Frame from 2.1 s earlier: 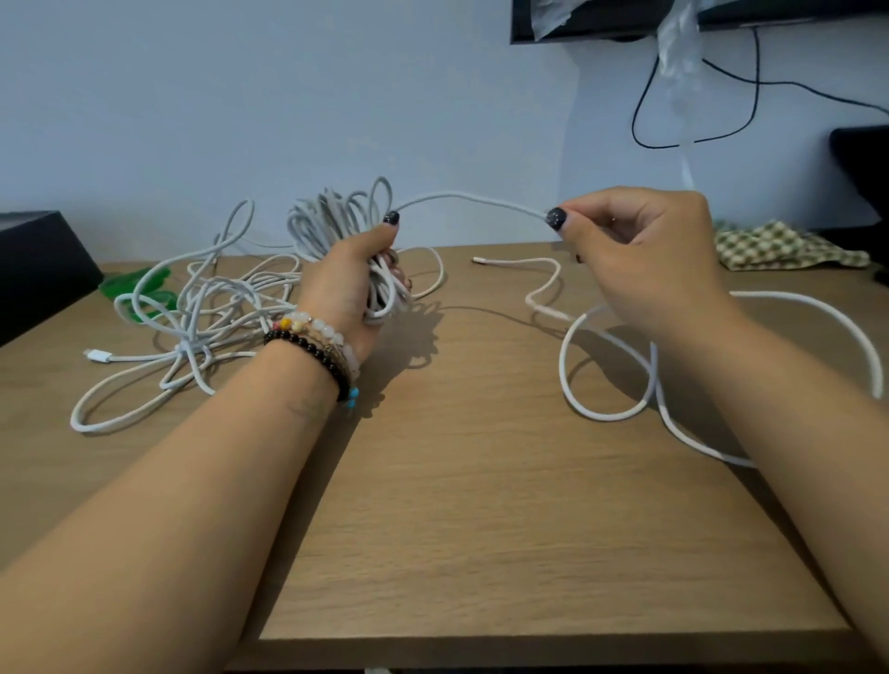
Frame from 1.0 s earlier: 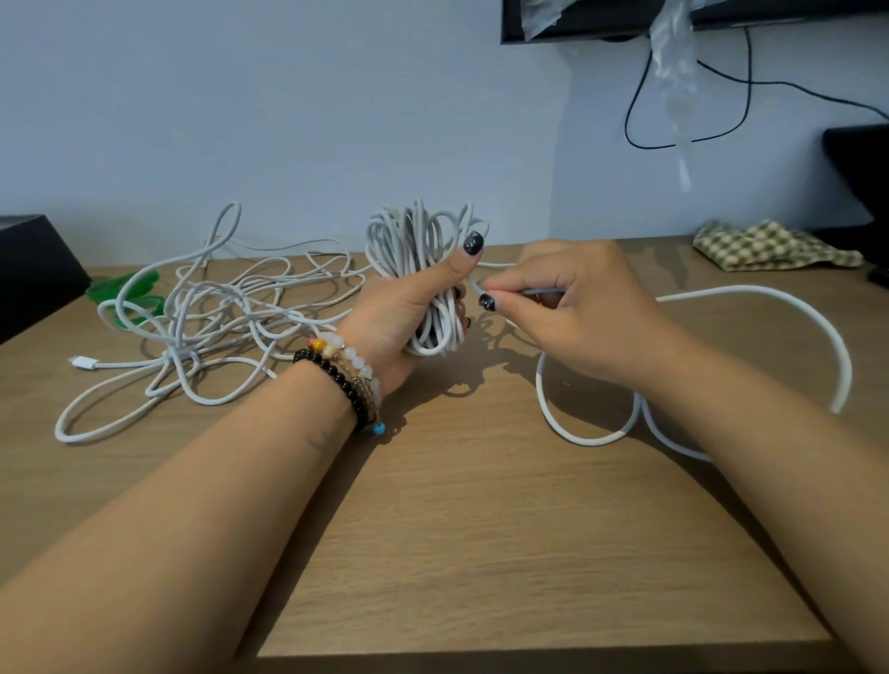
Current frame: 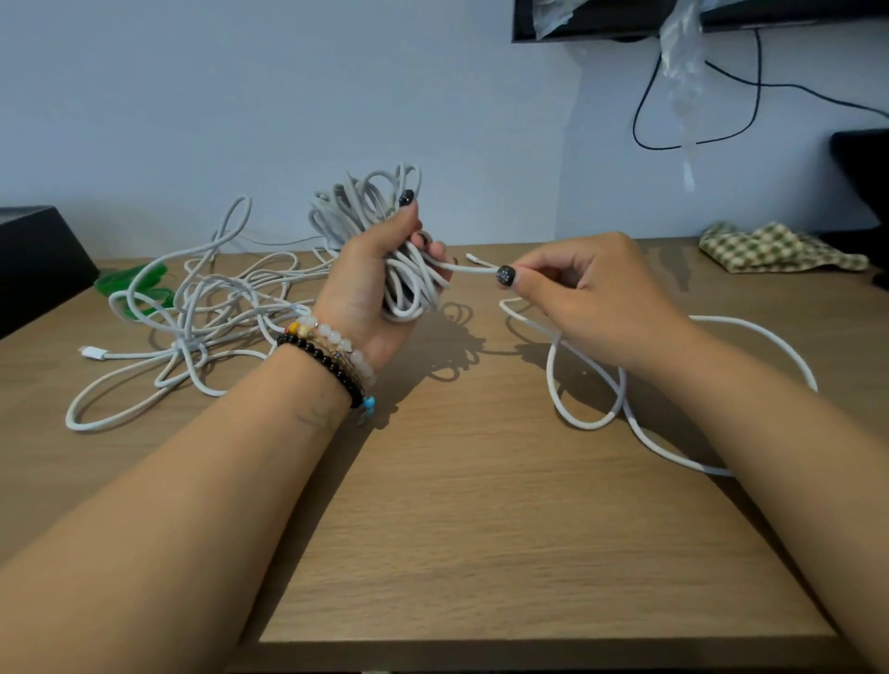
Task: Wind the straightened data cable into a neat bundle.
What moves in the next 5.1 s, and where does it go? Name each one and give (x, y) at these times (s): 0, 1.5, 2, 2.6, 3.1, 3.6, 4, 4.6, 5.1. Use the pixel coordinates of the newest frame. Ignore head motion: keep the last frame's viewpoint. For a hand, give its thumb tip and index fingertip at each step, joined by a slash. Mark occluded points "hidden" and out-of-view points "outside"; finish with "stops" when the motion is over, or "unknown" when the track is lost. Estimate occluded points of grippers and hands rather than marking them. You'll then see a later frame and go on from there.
white data cable: (378, 229) (444, 265) (464, 284) (377, 236) (435, 260) (442, 262) (445, 260) (439, 255) (383, 231)
left hand: (420, 209)/(417, 232) (494, 244)/(492, 281) (525, 332)/(510, 311) (435, 226)/(418, 244) (495, 259)/(471, 273) (500, 244)/(489, 265) (489, 251)/(487, 261) (489, 254)/(474, 263) (419, 209)/(430, 236)
right hand: (508, 273)/(498, 290) (492, 263)/(484, 286) (508, 258)/(512, 257) (529, 242)/(528, 249) (539, 231)/(529, 238) (513, 274)/(500, 294) (497, 283)/(493, 309) (497, 292)/(502, 326) (529, 249)/(519, 264)

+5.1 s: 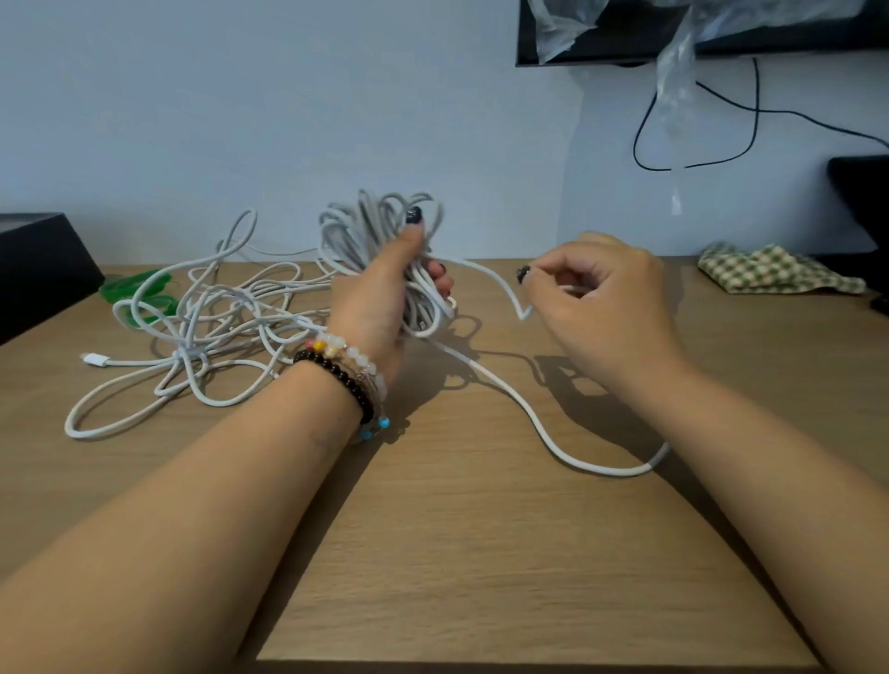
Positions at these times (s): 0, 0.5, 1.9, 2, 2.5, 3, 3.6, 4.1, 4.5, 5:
white data cable: (385, 247) (371, 238) (390, 232) (398, 236) (390, 236) (444, 282) (469, 295) (452, 276) (434, 264) (441, 280)
left hand: (421, 227)/(431, 253) (361, 186)/(395, 222) (438, 224)/(438, 234) (450, 236)/(442, 249) (439, 260)/(427, 268) (504, 309)/(499, 281) (525, 320)/(533, 291) (497, 300)/(510, 287) (498, 286)/(485, 273) (491, 316)/(514, 307)
right hand: (528, 269)/(519, 283) (493, 304)/(489, 316) (507, 299)/(498, 306) (505, 303)/(494, 309) (545, 279)/(547, 282) (522, 286)/(519, 279) (527, 271)/(529, 261) (529, 256)/(530, 244) (555, 231)/(575, 241) (547, 237)/(564, 244)

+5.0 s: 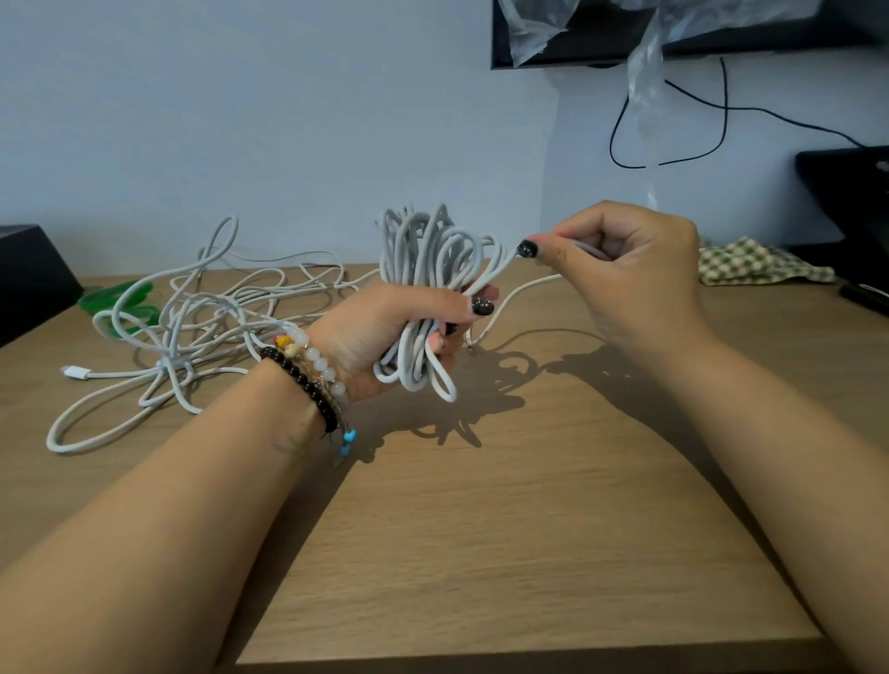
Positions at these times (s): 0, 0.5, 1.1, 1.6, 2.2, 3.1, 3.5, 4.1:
white data cable: (424, 281) (348, 234) (417, 272) (395, 265) (374, 243) (400, 245) (363, 230) (410, 267)
left hand: (473, 314)/(496, 305) (395, 243)/(383, 251) (473, 271)/(460, 281) (441, 268)/(432, 268) (425, 232)/(433, 252) (442, 247)/(466, 219) (409, 215)/(403, 231) (472, 287)/(449, 245)
right hand: (526, 235)/(542, 242) (547, 233)/(543, 237) (485, 292)/(475, 299) (475, 297)/(453, 291) (473, 290)/(453, 269) (481, 328)/(479, 340) (506, 286)/(529, 302) (505, 292)/(479, 293)

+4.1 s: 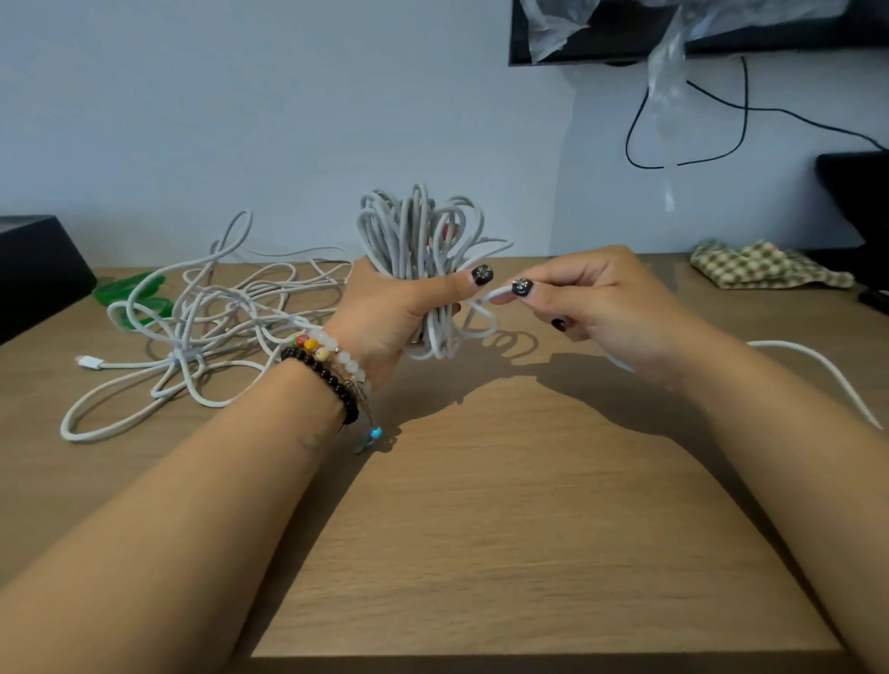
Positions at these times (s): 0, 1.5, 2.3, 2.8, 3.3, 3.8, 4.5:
white data cable: (424, 264) (397, 242) (454, 297) (439, 280) (442, 277) (405, 248) (345, 221)
left hand: (487, 285)/(463, 243) (446, 260)/(448, 268) (510, 329)/(511, 290) (495, 294)/(490, 277) (493, 291)/(499, 276) (453, 253)/(459, 254) (381, 187)/(385, 202)
right hand: (519, 291)/(493, 292) (545, 242)/(553, 253) (536, 243)/(528, 268) (518, 276)/(503, 285) (498, 301)/(497, 324) (496, 295)/(489, 314) (557, 278)/(557, 299)

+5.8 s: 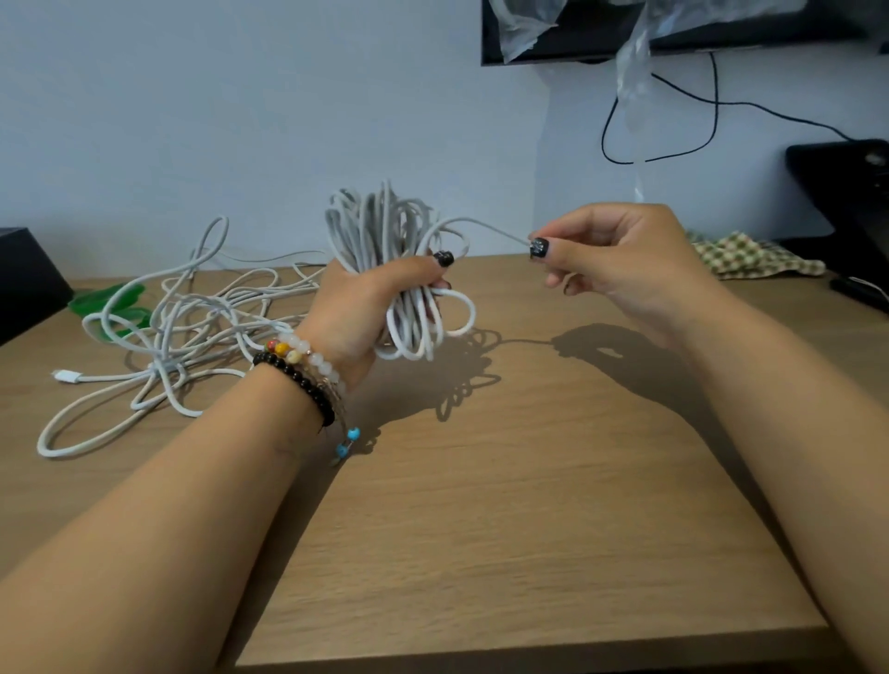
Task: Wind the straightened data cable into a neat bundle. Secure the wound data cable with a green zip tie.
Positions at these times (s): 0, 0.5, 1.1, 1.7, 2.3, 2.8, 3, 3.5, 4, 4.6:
white data cable: (393, 258) (427, 288) (401, 273) (439, 330) (491, 295) (407, 290) (392, 316) (365, 342) (380, 347) (387, 345)
green zip tie: (104, 300) (104, 300) (104, 300) (104, 300) (104, 300) (104, 300) (104, 300) (104, 300) (131, 273) (141, 213)
green zip tie: (128, 321) (128, 321) (128, 321) (128, 321) (128, 321) (128, 321) (122, 312) (106, 290) (89, 267) (10, 225)
left hand: (440, 269)/(437, 280) (478, 306)/(470, 277) (440, 280)/(446, 291) (477, 356)/(479, 333) (509, 347)/(490, 312) (442, 340)/(428, 315) (178, 191)/(167, 190) (130, 308)/(111, 283) (106, 274)/(116, 281) (47, 215)/(80, 209)
right hand: (536, 251)/(534, 242) (493, 309)/(487, 294) (461, 284)/(487, 268) (397, 288)/(378, 244) (470, 243)/(476, 208) (380, 245)/(388, 216) (371, 261)/(382, 210) (335, 302)/(340, 258) (350, 304)/(352, 263) (359, 303)/(362, 264)

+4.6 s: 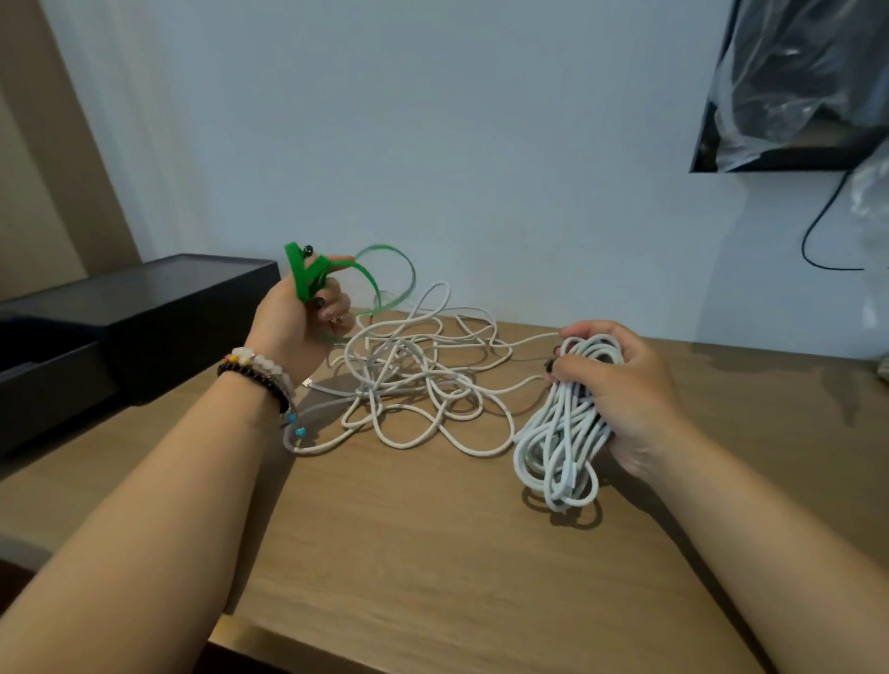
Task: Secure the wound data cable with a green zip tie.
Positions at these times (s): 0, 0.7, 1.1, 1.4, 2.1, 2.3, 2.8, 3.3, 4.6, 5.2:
white data cable: (567, 420) (583, 428) (602, 431) (627, 431) (655, 422) (669, 412) (658, 400) (627, 364) (612, 356) (606, 338)
green zip tie: (382, 271) (504, 318) (542, 326) (596, 325) (639, 293) (652, 257) (653, 258) (790, 367) (725, 450) (663, 369)
green zip tie: (304, 272) (380, 273) (328, 345) (330, 350) (338, 364) stops
left hand: (322, 265)/(347, 265) (383, 264)/(415, 271) (313, 341)/(312, 350) (377, 291)/(352, 248) (687, 450)/(696, 459) (706, 478)/(720, 458) (692, 454)/(682, 457) (650, 403)/(652, 410) (632, 336)/(650, 369) (619, 318)/(649, 355)
right hand: (547, 376)/(555, 341) (542, 385)/(552, 345) (570, 379)/(581, 340) (604, 375)/(627, 346) (627, 356)/(659, 330) (642, 340)/(664, 317) (684, 301)/(665, 308) (777, 301)/(764, 286) (645, 377)/(642, 378) (651, 368)/(650, 381)

